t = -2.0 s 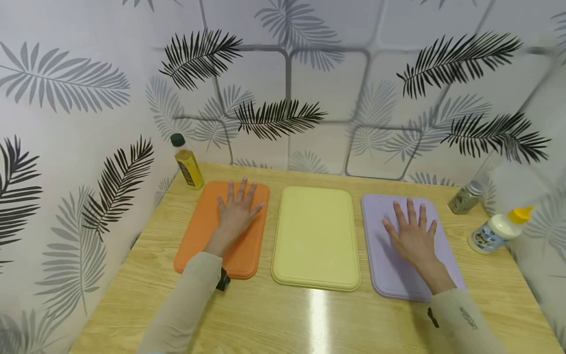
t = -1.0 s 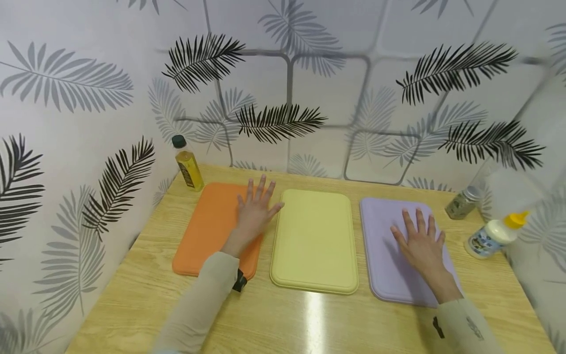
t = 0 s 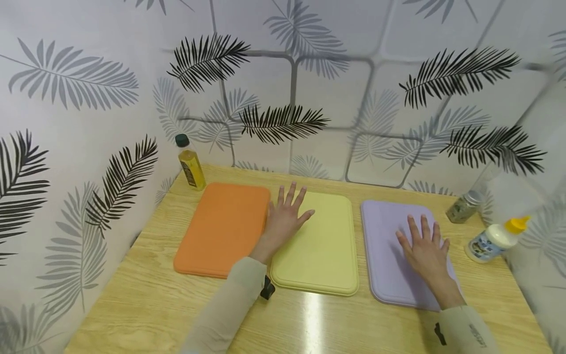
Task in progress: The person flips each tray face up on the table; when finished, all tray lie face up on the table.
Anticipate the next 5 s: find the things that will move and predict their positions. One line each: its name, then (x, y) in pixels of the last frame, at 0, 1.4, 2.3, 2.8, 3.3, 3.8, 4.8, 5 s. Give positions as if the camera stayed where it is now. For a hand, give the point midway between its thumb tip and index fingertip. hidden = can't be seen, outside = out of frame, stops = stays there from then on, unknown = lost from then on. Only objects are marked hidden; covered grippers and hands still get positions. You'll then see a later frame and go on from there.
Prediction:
right hand: (396, 220) (404, 223) (411, 229) (412, 233) (414, 236) (413, 237) (419, 236) (423, 236)

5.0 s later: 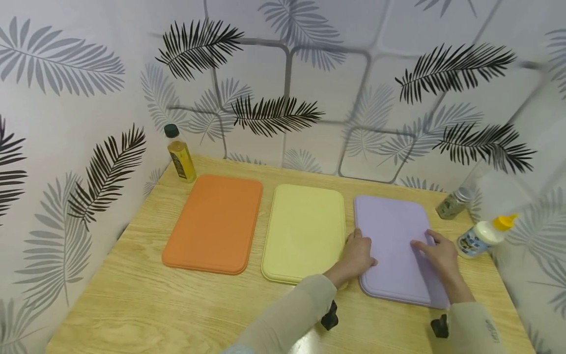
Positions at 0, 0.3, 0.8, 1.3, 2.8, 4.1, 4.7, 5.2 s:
purple tray: (399, 248) (400, 246) (402, 244) (403, 241) (404, 239) (408, 234) stops
left hand: (366, 250) (366, 249) (366, 247) (365, 247) (364, 235) (367, 255) (368, 260) (372, 264)
right hand: (413, 232) (419, 230) (427, 223) (428, 224) (429, 212) (429, 200) (425, 197) (421, 192)

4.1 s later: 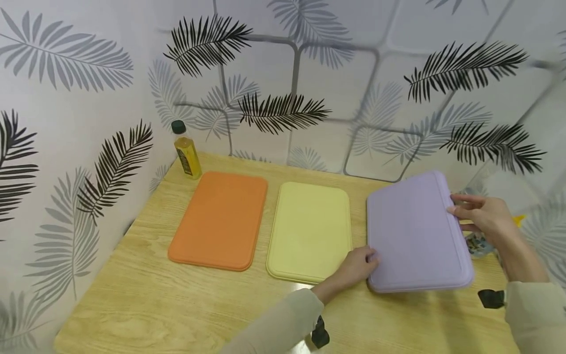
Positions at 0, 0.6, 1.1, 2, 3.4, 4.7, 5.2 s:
purple tray: (414, 233) (414, 231) (413, 229) (404, 225) (390, 227) (385, 235) (389, 238)
left hand: (372, 254) (373, 259) (377, 263) (393, 248) (388, 235) (354, 233) (352, 229)
right hand: (436, 200) (432, 196) (428, 192) (409, 182) (380, 187) (406, 238) (405, 243)

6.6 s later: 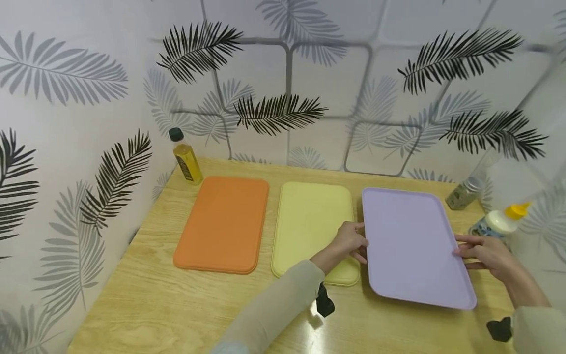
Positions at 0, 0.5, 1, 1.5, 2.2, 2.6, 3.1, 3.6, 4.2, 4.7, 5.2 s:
left hand: (362, 230) (368, 232) (367, 237) (364, 235) (364, 232) (343, 213) (311, 201) (293, 204) (290, 213) stops
right hand: (440, 240) (445, 242) (442, 244) (441, 247) (446, 243) (433, 228) (395, 215) (367, 210) (346, 218) (341, 219) (344, 215)

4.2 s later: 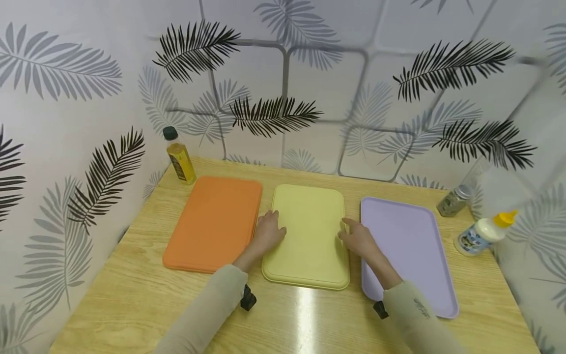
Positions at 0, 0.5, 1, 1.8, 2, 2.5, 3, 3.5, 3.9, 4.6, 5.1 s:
yellow tray: (308, 235) (307, 235) (308, 235) (309, 232) (309, 232) (307, 232) (307, 232) (311, 229) (316, 229) (320, 225) (317, 220)
left hand: (283, 216) (282, 218) (282, 218) (281, 216) (281, 216) (280, 213) (279, 217) (282, 227) (291, 245) (292, 256) (290, 255)
right hand: (338, 222) (334, 223) (337, 219) (344, 214) (344, 212) (342, 212) (343, 211) (346, 208) (348, 206) (349, 199) (342, 189)

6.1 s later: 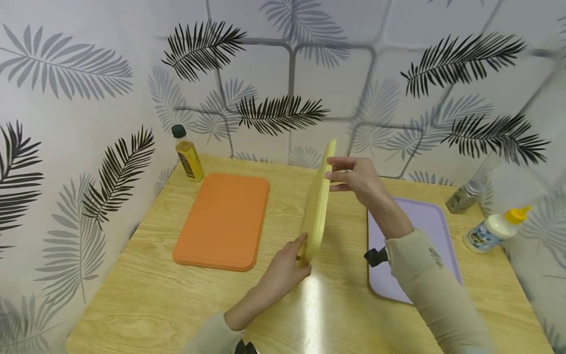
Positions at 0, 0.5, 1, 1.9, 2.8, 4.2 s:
yellow tray: (317, 205) (313, 204) (311, 209) (309, 212) (308, 216) (317, 235)
left hand: (307, 243) (305, 231) (304, 226) (292, 224) (272, 220) (278, 214)
right hand: (324, 169) (313, 170) (308, 172) (324, 192) (339, 219) (356, 226)

